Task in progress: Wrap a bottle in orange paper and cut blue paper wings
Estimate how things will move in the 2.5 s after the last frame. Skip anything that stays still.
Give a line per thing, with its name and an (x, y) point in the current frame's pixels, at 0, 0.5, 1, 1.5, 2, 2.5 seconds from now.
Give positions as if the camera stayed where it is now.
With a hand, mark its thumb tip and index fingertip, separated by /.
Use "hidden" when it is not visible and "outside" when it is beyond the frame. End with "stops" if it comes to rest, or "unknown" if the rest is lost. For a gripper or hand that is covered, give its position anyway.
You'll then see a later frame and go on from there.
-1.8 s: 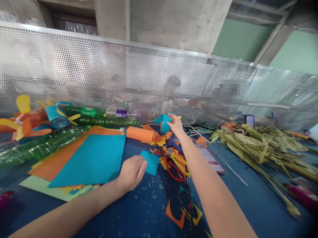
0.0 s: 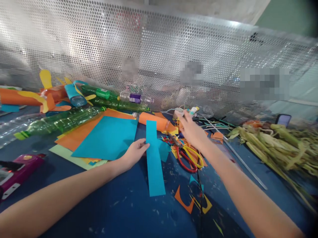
long blue paper strip: (155, 159) (156, 140) (160, 143) (164, 146) (166, 141) (166, 141)
left hand: (151, 142)/(150, 143) (154, 143)/(153, 147) (161, 162)/(158, 159) (159, 159)/(160, 159) (157, 150)/(153, 146) (157, 149)/(153, 148)
right hand: (181, 127)/(176, 113) (158, 154)/(162, 158) (161, 149)/(169, 153) (170, 140)/(172, 133) (173, 137)/(174, 136) (173, 137)/(174, 137)

